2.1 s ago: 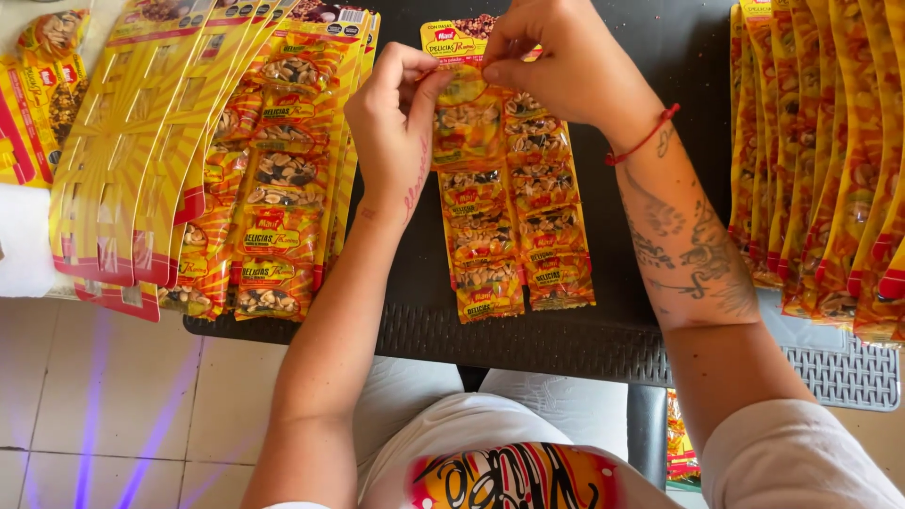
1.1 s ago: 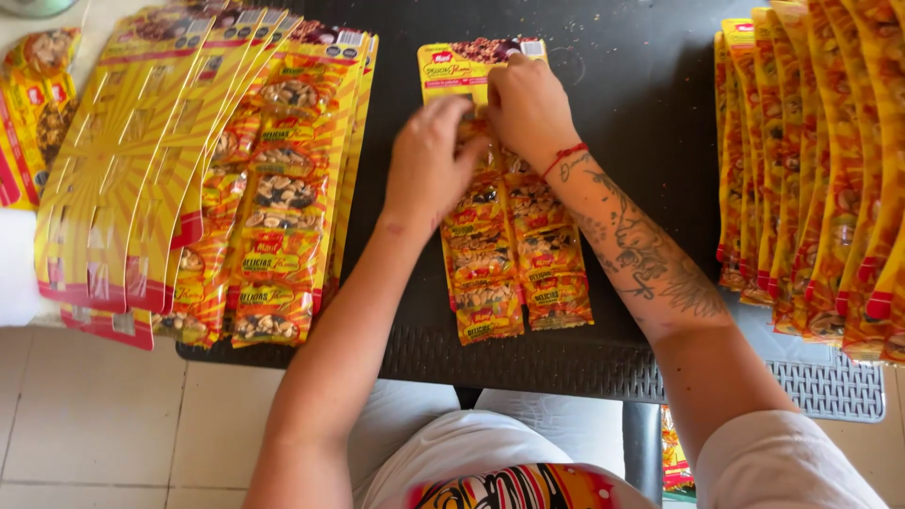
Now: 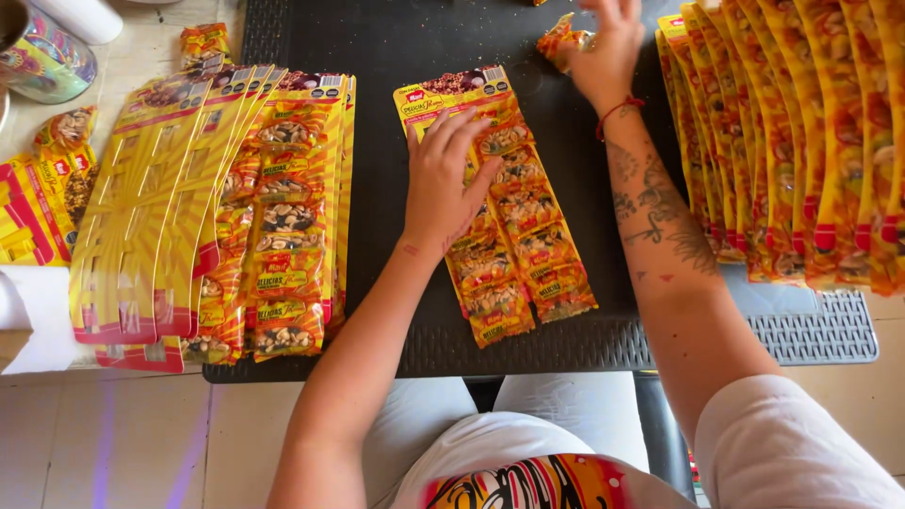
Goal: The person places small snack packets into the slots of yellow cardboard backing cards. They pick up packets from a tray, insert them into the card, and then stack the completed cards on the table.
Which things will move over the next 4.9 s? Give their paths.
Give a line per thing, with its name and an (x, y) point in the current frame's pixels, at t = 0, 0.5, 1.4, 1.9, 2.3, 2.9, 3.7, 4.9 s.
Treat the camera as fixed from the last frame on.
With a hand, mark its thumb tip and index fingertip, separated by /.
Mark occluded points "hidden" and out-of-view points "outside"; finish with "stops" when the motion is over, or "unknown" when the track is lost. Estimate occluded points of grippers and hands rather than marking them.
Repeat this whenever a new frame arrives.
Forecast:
yellow backing card filled with snack packets: (495, 205) (495, 210) (495, 210) (495, 210) (495, 210) (487, 241) (506, 322) (485, 236)
small snack packet: hidden (454, 195) (454, 195) (454, 195) (454, 195) (458, 247) (464, 326) (422, 211)
small snack packet: (563, 42) (448, 104) (462, 132) (444, 150) (451, 158) (458, 198) (469, 272) (424, 144)
left hand: (500, 157)/(489, 121) (437, 124)/(428, 112) (396, 112)/(410, 94) (414, 127)/(410, 130) (459, 136)/(432, 94) (496, 183)/(462, 138) (499, 478)/(481, 416) (345, 362)/(409, 312)
right hand: (558, 51)/(580, 10) (454, 125)/(435, 73) (458, 97)/(464, 89) (449, 119)/(458, 104) (461, 104)/(460, 93) (509, 389)/(521, 278) (583, 403)/(585, 397) (547, 219)/(536, 174)

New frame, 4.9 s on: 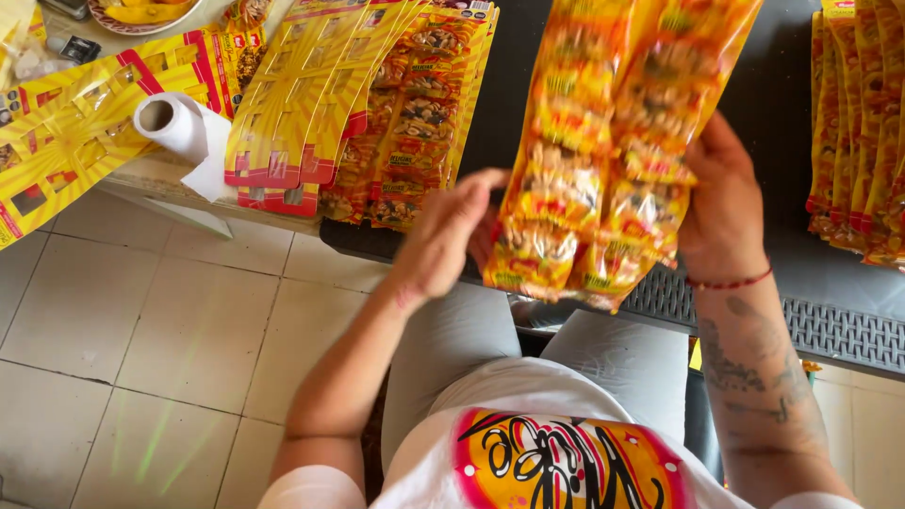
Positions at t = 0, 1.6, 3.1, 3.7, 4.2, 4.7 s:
yellow backing card filled with snack packets: (622, 120) hidden outside outside hidden hidden
stack of empty yellow backing cards: (311, 78) hidden (663, 116) (857, 140) (860, 112) (379, 25)
yellow slotted backing card: hidden hidden hidden outside (123, 24) (109, 109)
right hand: (669, 139)/(668, 97) (509, 48)/(544, 7) (765, 183)/(754, 166) (856, 248)/(848, 241) outside (495, 69)/(493, 43)

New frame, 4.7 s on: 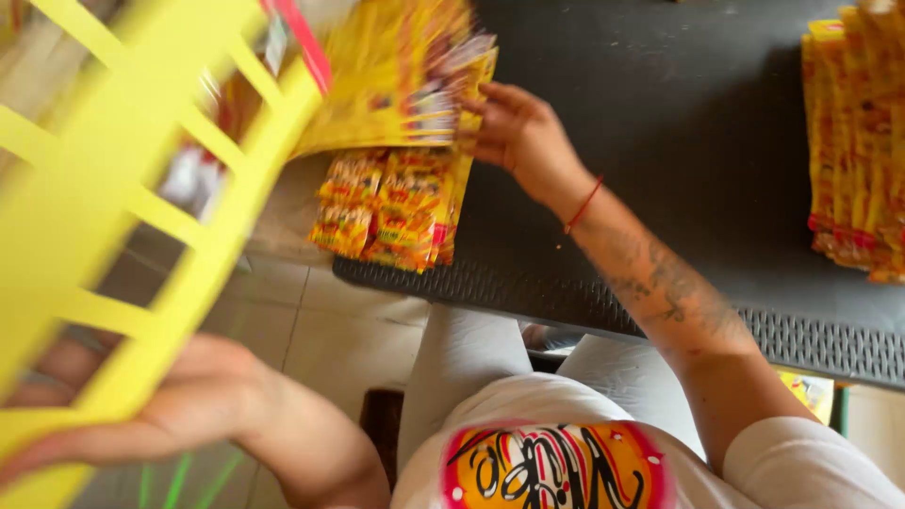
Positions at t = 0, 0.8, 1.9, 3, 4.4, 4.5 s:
stack of empty yellow backing cards: (375, 78) (309, 90) stops
yellow slotted backing card: (127, 184) (673, 116) (571, 190) (610, 129) (635, 120) (635, 120)
small snack packet: hidden hidden outside (677, 58) (696, 127) (696, 123)
left hand: (22, 477)/outside (667, 288)/(675, 192) (581, 287)/(580, 230) (597, 178)/(618, 148) (610, 212)/(615, 158) (635, 195)/(619, 158)
right hand: (482, 115)/(480, 90) (701, 179)/(728, 155) (635, 79)/(667, 43) (680, 34)/(664, 40) (728, 106)/(731, 104) (728, 109)/(733, 106)

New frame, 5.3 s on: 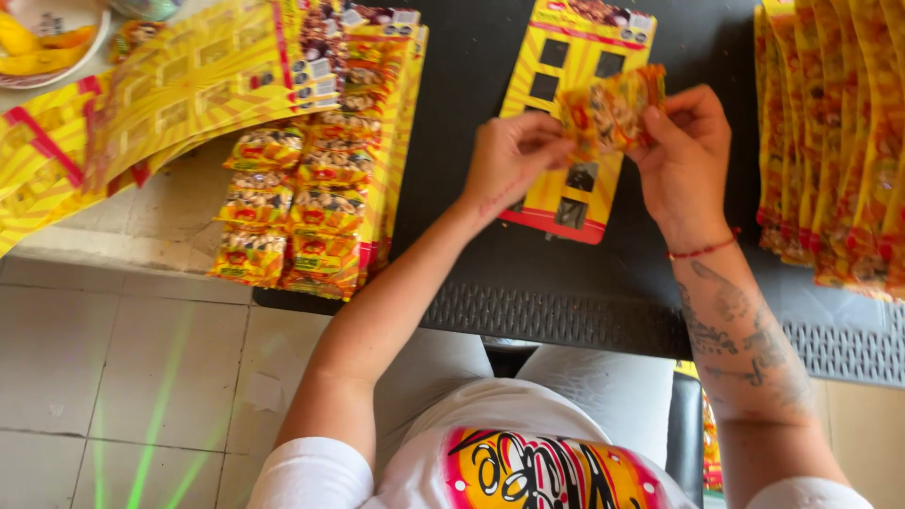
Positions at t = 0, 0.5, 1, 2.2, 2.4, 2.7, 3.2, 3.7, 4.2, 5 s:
small snack packet: (611, 113) (599, 122) (670, 113) (554, 181) (542, 203) (534, 205) (545, 216) (537, 219) stops
small snack packet: hidden hidden hidden hidden hidden hidden hidden outside (532, 69) (567, 157)
left hand: (575, 147)/(570, 137) (557, 128)/(557, 123) (547, 171)/(563, 137) (544, 146)/(543, 151) (518, 168)/(522, 172) (502, 173)/(504, 177) (541, 196)/(546, 187) (544, 142)/(538, 142) (535, 107)/(518, 93) (541, 118)/(519, 103)
right hand: (648, 111)/(670, 117) (628, 122)/(663, 115) (712, 84)/(728, 79) (581, 154)/(581, 148) (556, 178)/(565, 175) (553, 182)/(561, 182) (556, 94)/(551, 89) outside (598, 45)/(631, 27) (556, 138)/(568, 157)

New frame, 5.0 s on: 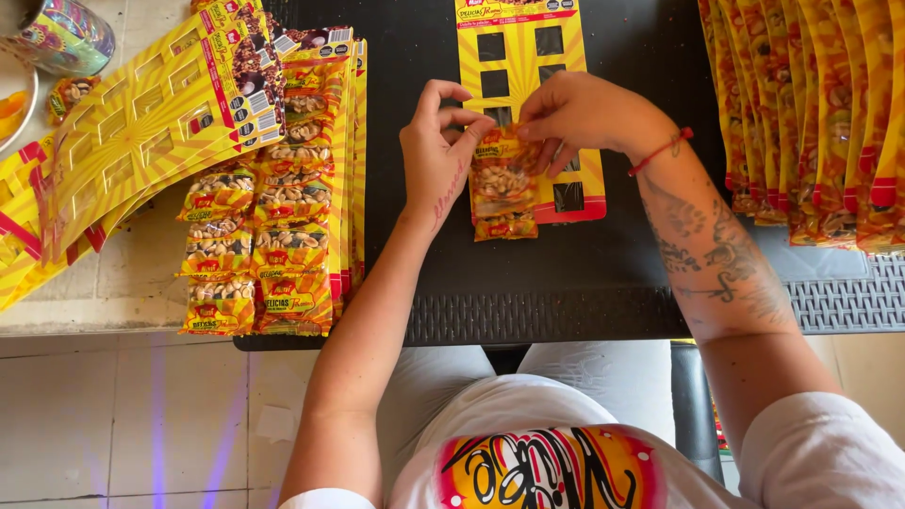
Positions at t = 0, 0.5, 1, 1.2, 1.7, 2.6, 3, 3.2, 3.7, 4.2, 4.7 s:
small snack packet: (503, 173) (501, 167) (504, 177) (502, 257) stops
small snack packet: hidden hidden hidden hidden outside (492, 131) (499, 137) (498, 133) (502, 205) stops
small snack packet: hidden hidden hidden hidden hidden hidden hidden outside outside (459, 107) (476, 80)
left hand: (492, 117)/(467, 107) (480, 135)/(498, 113) (556, 191)/(518, 189) (548, 178)/(517, 184) (524, 150)/(519, 148) (470, 94)/(476, 102) (514, 116)/(496, 97) (552, 168)/(524, 116) (555, 190)/(527, 184) (498, 109)/(472, 75) (459, 86)/(456, 94)
right hand: (513, 134)/(527, 152) (535, 119)/(541, 121) outside outside outside (508, 102)/(517, 94) (527, 99)/(530, 104) (535, 28)/(533, 16) outside (487, 87)/(466, 97) (503, 48)/(513, 50)

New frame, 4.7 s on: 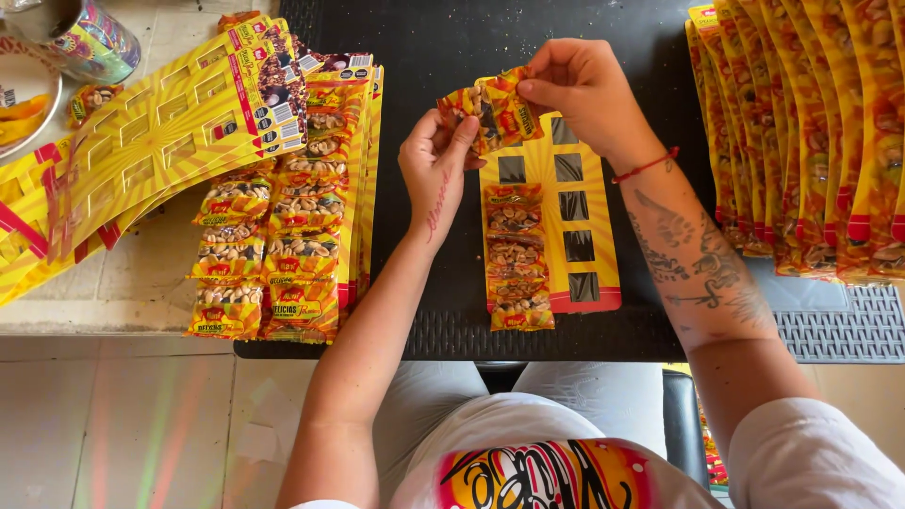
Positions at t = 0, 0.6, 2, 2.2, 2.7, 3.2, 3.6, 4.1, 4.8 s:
yellow slotted backing card: (546, 195) (546, 195) (546, 195) (546, 195) (529, 214) stops
small snack packet: (489, 113) (514, 181) (505, 195) (496, 210) stops
small snack packet: hidden hidden hidden hidden outside (514, 151) (514, 177) (507, 193) (488, 161)
handful of snack packets: hidden hidden hidden outside (495, 29) stops
left hand: (473, 118)/(470, 125) (504, 150)/(492, 127) (537, 247)/(536, 194) (535, 245)/(533, 191) (547, 231)/(529, 180) (477, 135)/(492, 139) (525, 175)/(519, 151) (506, 166)/(517, 151) (467, 139)/(473, 120)
right hand: (515, 85)/(524, 88) (523, 156)/(530, 160) unknown

